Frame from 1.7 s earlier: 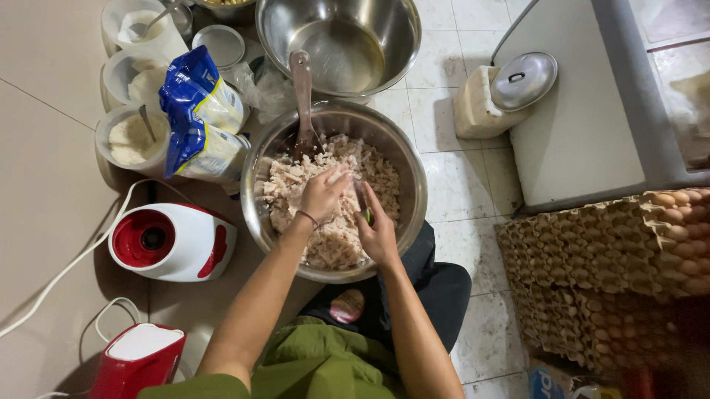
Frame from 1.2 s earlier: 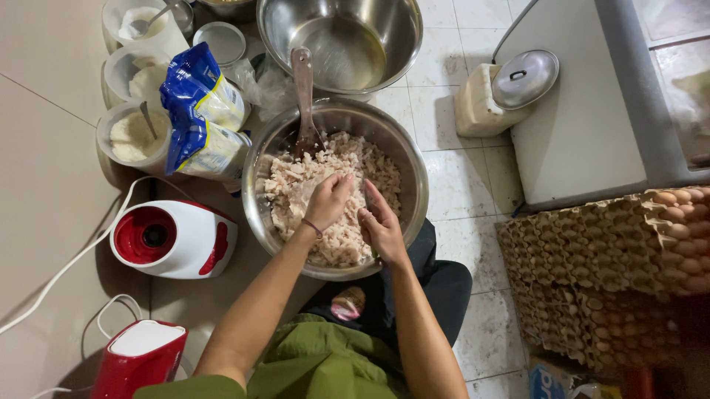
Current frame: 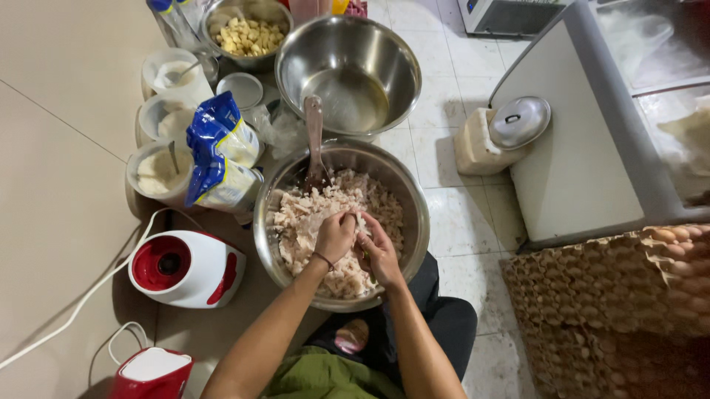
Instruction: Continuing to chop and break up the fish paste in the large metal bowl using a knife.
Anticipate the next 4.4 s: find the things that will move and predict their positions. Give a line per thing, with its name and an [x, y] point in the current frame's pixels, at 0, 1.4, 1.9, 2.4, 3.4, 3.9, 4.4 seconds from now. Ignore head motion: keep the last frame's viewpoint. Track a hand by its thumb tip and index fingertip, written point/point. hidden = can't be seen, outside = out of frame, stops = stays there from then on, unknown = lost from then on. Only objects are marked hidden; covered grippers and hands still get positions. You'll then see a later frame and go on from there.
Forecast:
left hand: [356, 210]/[360, 228] [356, 213]/[363, 225] [364, 221]/[364, 241] [350, 212]/[344, 216] [357, 215]/[354, 224] [363, 222]/[359, 231] [353, 215]/[347, 219]
right hand: [361, 233]/[360, 211] [360, 238]/[361, 213] [367, 233]/[367, 222] [366, 234]/[366, 212] [360, 241]/[361, 216] [365, 236]/[363, 222] [370, 233]/[374, 229]

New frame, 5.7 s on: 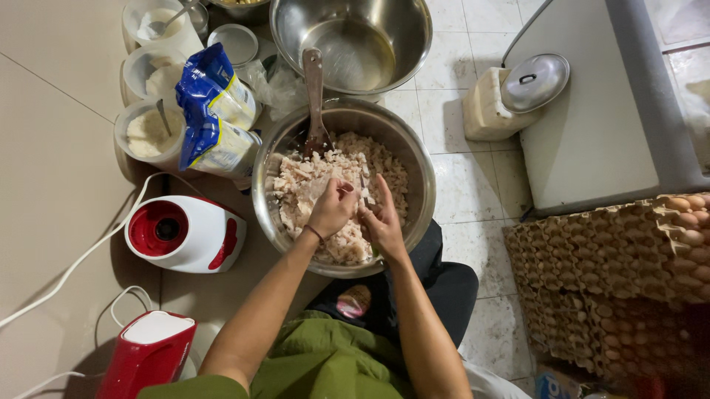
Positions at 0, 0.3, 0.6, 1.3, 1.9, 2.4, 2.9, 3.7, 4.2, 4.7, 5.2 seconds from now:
hand-sized chunk of fish paste: [358, 194] [359, 197] [344, 186] [356, 191] [361, 196] stops
left hand: [361, 193]/[353, 189] [364, 204]/[353, 211] [353, 188]/[341, 201] [354, 178]/[356, 192] [357, 194]/[358, 208] [360, 194]/[362, 204] [357, 190]/[356, 202] [354, 183]/[359, 199] [362, 183]/[365, 201] [360, 191]/[366, 206] [358, 182]/[363, 202]
right hand: [364, 208]/[382, 177] [357, 217]/[377, 174] [354, 214]/[369, 180] [365, 208]/[366, 182] [366, 208]/[365, 191] [365, 210]/[367, 192] [367, 206]/[376, 197] [362, 212]/[365, 188] stops

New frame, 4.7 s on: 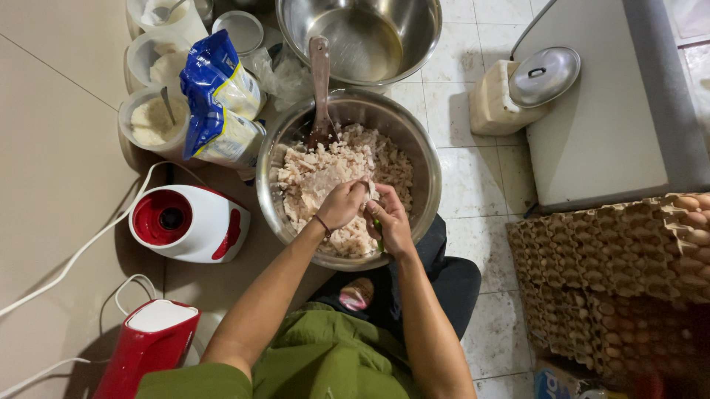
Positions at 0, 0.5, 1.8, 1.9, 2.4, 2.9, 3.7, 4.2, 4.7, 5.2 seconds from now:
hand-sized chunk of fish paste: [368, 190] [367, 190] [366, 190] [369, 191] [366, 191] [371, 190] [369, 191] [373, 191] [372, 191] [382, 195]
left hand: [365, 183]/[371, 199] [363, 173]/[367, 194] [362, 172]/[361, 187] [363, 175]/[365, 190] [362, 169]/[362, 185] [368, 177]/[370, 193] [364, 177]/[367, 198] [367, 175]/[367, 198] [365, 178]/[366, 199] [375, 193]/[373, 190]

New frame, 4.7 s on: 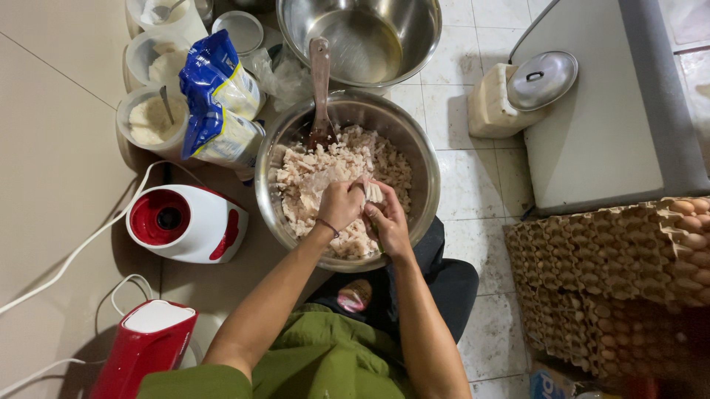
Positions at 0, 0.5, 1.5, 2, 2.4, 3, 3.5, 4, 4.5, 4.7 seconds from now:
left hand: [365, 179]/[366, 200] [375, 195]/[372, 192] [364, 183]/[361, 195] [367, 181]/[366, 195] [369, 183]/[367, 199] [367, 185]/[366, 199] [368, 185]/[367, 201] [370, 183]/[369, 196] stops

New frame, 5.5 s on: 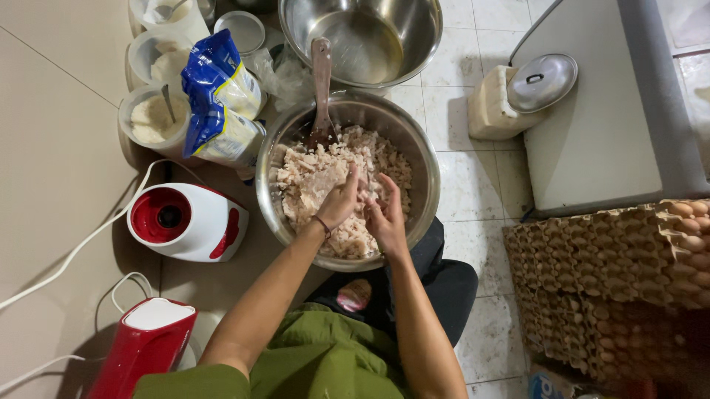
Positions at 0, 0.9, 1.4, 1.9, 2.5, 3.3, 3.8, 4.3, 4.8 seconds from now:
small green-handled knife: [369, 204] [369, 192] [359, 195] [368, 196] [368, 194] [370, 195] [377, 192] [382, 192] [375, 192]
left hand: [361, 162]/[376, 196] [363, 207]/[363, 207] [365, 192]/[358, 194] [311, 175]/[307, 163] [351, 178]/[352, 174] [361, 171]/[369, 178] [376, 190]/[356, 163] [366, 211]/[366, 178] [362, 204]/[366, 195]
right hand: [372, 199]/[382, 174] [370, 210]/[392, 171] [361, 213]/[381, 174] [365, 211]/[383, 172] [368, 202]/[372, 176] [371, 201]/[381, 176] [370, 203]/[388, 171] [378, 203]/[402, 172] [374, 206]/[398, 173]

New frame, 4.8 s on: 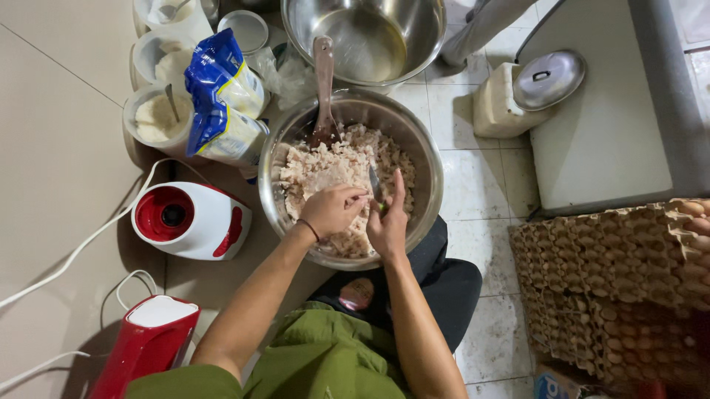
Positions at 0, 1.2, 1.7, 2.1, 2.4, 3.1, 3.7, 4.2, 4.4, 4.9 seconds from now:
large flat slab of fish paste: [325, 180] hidden [329, 191] [329, 186] [326, 194] [335, 211] [333, 188] [330, 209] [329, 215] [341, 182]
left hand: [363, 203]/[367, 194] [353, 179]/[350, 174] [334, 171]/[338, 168] [350, 248]/[351, 226] [350, 187]/[344, 177] [352, 223]/[339, 218] [351, 203]/[348, 174] [361, 192]/[330, 182] [360, 195]/[332, 191] [334, 164]/[337, 181]
right hand: [375, 204]/[399, 172] [365, 211]/[380, 176] [370, 206]/[380, 175] [379, 201]/[389, 175] [380, 203]/[393, 180] [375, 203]/[383, 186] [382, 200]/[391, 186] [380, 201]/[389, 186] stops

